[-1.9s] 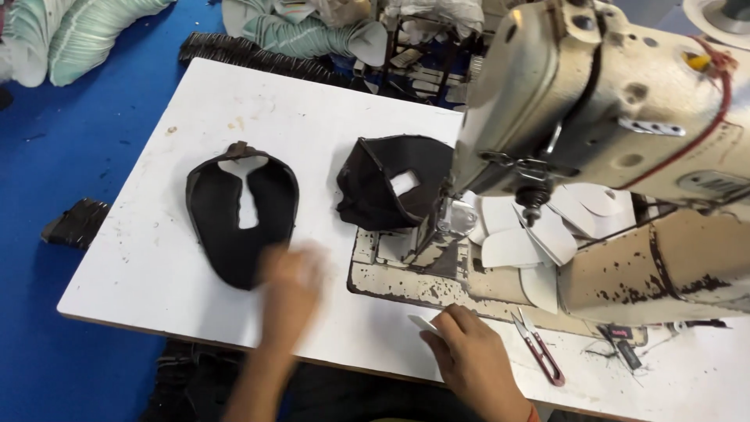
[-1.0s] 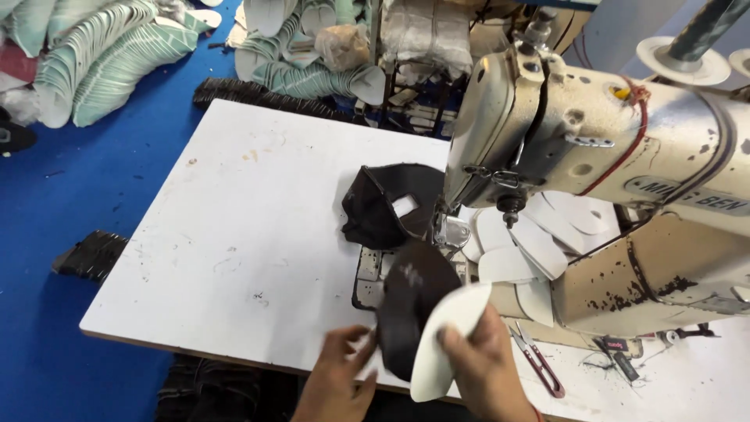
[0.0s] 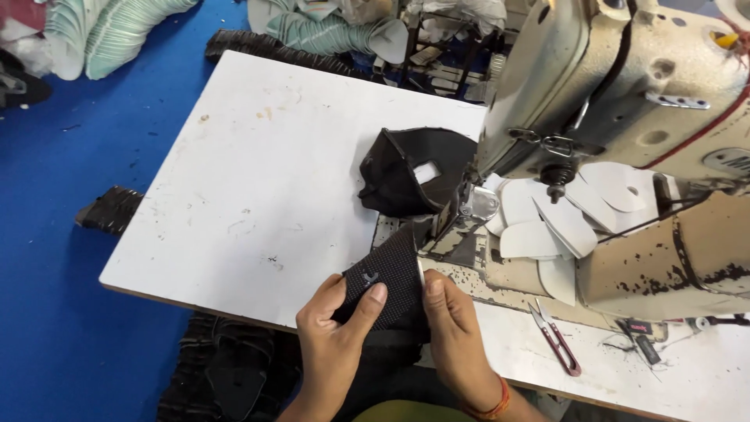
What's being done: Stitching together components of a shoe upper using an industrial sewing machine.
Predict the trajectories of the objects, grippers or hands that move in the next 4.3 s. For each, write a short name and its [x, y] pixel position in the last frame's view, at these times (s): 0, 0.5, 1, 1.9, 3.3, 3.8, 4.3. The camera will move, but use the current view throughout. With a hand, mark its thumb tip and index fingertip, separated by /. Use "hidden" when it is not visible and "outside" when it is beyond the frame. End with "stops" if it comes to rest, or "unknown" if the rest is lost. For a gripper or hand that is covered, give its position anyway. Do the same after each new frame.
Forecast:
black mesh shoe upper: [387, 293] [392, 294] [395, 292] [436, 238] [432, 241] [429, 224] [436, 213]
white heel stiffener piece: [422, 275] [449, 288] [426, 278] hidden [455, 292] [449, 281] [457, 262]
left hand: [383, 287]/[384, 298] [384, 290]/[386, 294] [384, 299]/[390, 297] [458, 205]/[457, 209] [455, 199]/[454, 206] [452, 179]/[455, 183] [438, 214]/[408, 166]
right hand: [434, 278]/[410, 305] [482, 259]/[470, 291] [399, 319]/[397, 299] [450, 234]/[440, 240] [488, 174]/[497, 174] [456, 258]/[456, 261] [456, 272]/[456, 273]

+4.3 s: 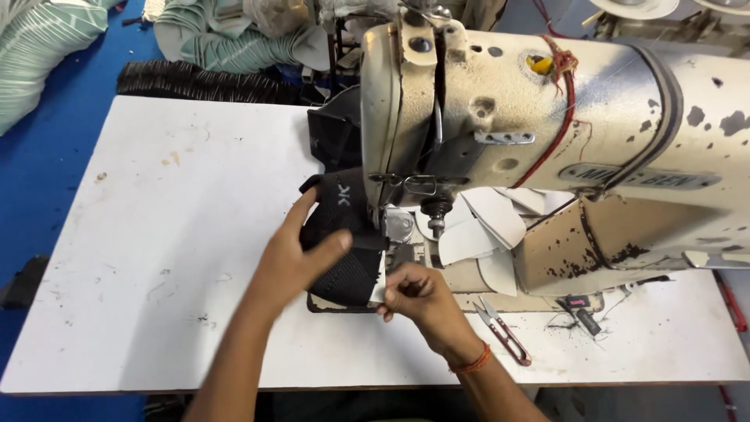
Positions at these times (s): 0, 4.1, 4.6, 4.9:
black mesh shoe upper: [346, 238] [342, 187] stops
left hand: [348, 239]/[312, 193] [248, 338]/[244, 327] [261, 340]/[259, 329] [264, 348]/[262, 340]

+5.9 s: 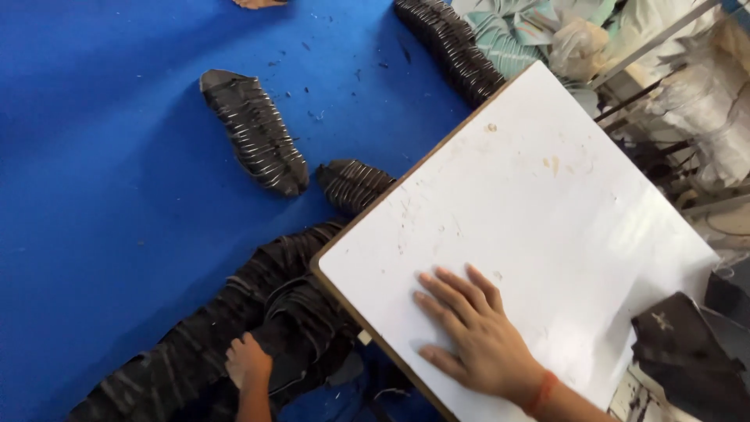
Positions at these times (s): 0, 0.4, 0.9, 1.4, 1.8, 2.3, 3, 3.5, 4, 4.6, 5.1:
stack of black shoe uppers: [299, 328] [306, 328] [309, 319] [318, 334] [311, 333] [317, 345] [285, 344] [517, 341] [536, 345] [654, 342] [599, 265]
black mesh shoe upper: hidden hidden hidden hidden hidden hidden hidden hidden hidden outside [583, 353]
left hand: [258, 350]/[245, 335] [269, 339]/[248, 301] [307, 307]/[304, 262] [334, 321]/[326, 277] [328, 313]/[329, 273] [334, 319]/[333, 280] [219, 340]/[170, 275] [482, 270]/[502, 223] [472, 327]/[462, 308] [532, 310]/[529, 274] [497, 283]/[485, 256]
right hand: [418, 350]/[417, 290] [451, 359]/[440, 330] unknown

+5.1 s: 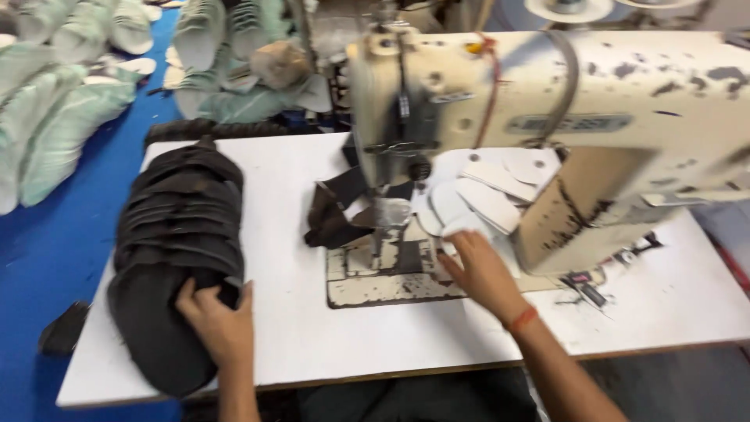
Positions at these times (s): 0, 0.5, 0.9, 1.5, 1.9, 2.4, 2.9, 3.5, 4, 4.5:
stack of black shoe uppers: [179, 258] [181, 242] stops
black mesh shoe upper: [164, 328] [185, 309] [185, 309] [185, 309] [185, 309] [188, 314] [201, 303] [300, 330] [284, 349] [302, 343]
white heel stiffener piece: [464, 229] [453, 249] [456, 275] [405, 279] [410, 270] [383, 313] [382, 316] [371, 346] [392, 294] [345, 319]
left hand: [254, 288]/[218, 288] [291, 350]/[288, 346] [452, 321]/[433, 274] [397, 303]/[407, 295] [400, 313]/[397, 290] [201, 339]/[146, 352] [205, 338]/[195, 323] [317, 390]/[304, 370] [303, 342]/[306, 331] [317, 357]/[319, 343]
right hand: [441, 258]/[443, 242] [455, 270]/[447, 228] [462, 284]/[473, 233] [481, 255]/[479, 241] [424, 295]/[421, 267] [398, 320]/[406, 312] [396, 328]/[407, 318] [378, 338]/[374, 327] [408, 281]/[404, 303] [336, 379]/[332, 342]

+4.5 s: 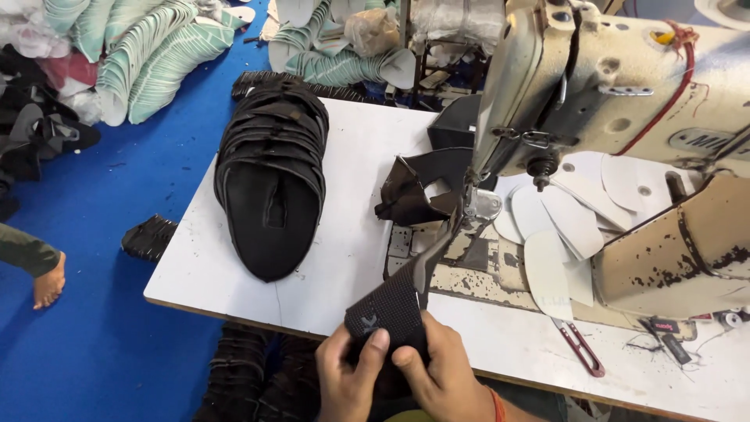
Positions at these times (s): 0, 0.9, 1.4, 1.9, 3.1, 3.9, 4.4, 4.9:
black mesh shoe upper: [389, 316] [461, 253] [446, 255] [448, 255] [444, 240] [449, 240] [443, 228] [443, 205]
left hand: [376, 329]/[377, 315] [463, 219]/[465, 227] [458, 233]/[455, 235] [462, 220]/[461, 224] [459, 211]/[460, 214] [466, 280]/[446, 230] [448, 269]/[446, 234] [445, 235]/[448, 205]
right hand: [394, 357]/[393, 319] [477, 251]/[467, 261] outside [507, 226]/[504, 213] [472, 251]/[464, 252] [469, 291]/[475, 295] [462, 281]/[458, 287] [468, 252]/[469, 257]

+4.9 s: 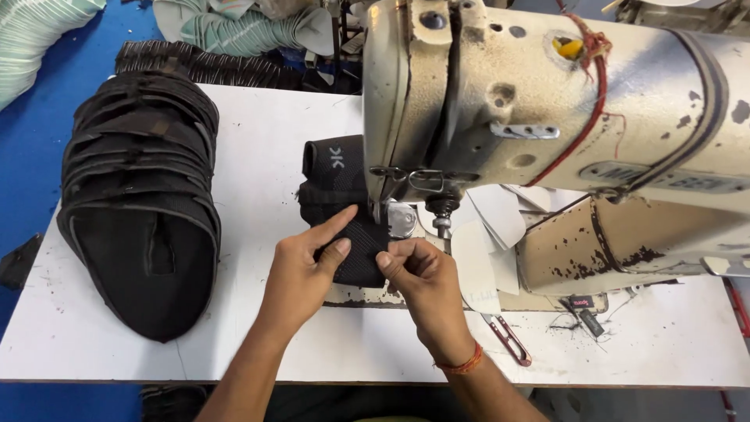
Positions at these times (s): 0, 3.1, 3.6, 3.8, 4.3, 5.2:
white heel stiffener piece: [475, 270] [478, 264] [450, 256] [453, 307] [378, 310] [384, 308]
black mesh shoe upper: [143, 270] [143, 270] [143, 270] [143, 270] [153, 283] [307, 352]
left hand: [352, 243]/[354, 207] [496, 327]/[501, 288] [462, 279]/[458, 268] [449, 384]/[459, 364] [169, 305]/[115, 308] [278, 391]/[302, 370]
right hand: [380, 257]/[383, 262] outside outside [477, 306]/[450, 306] [387, 328]/[395, 317] [381, 288]/[361, 279]

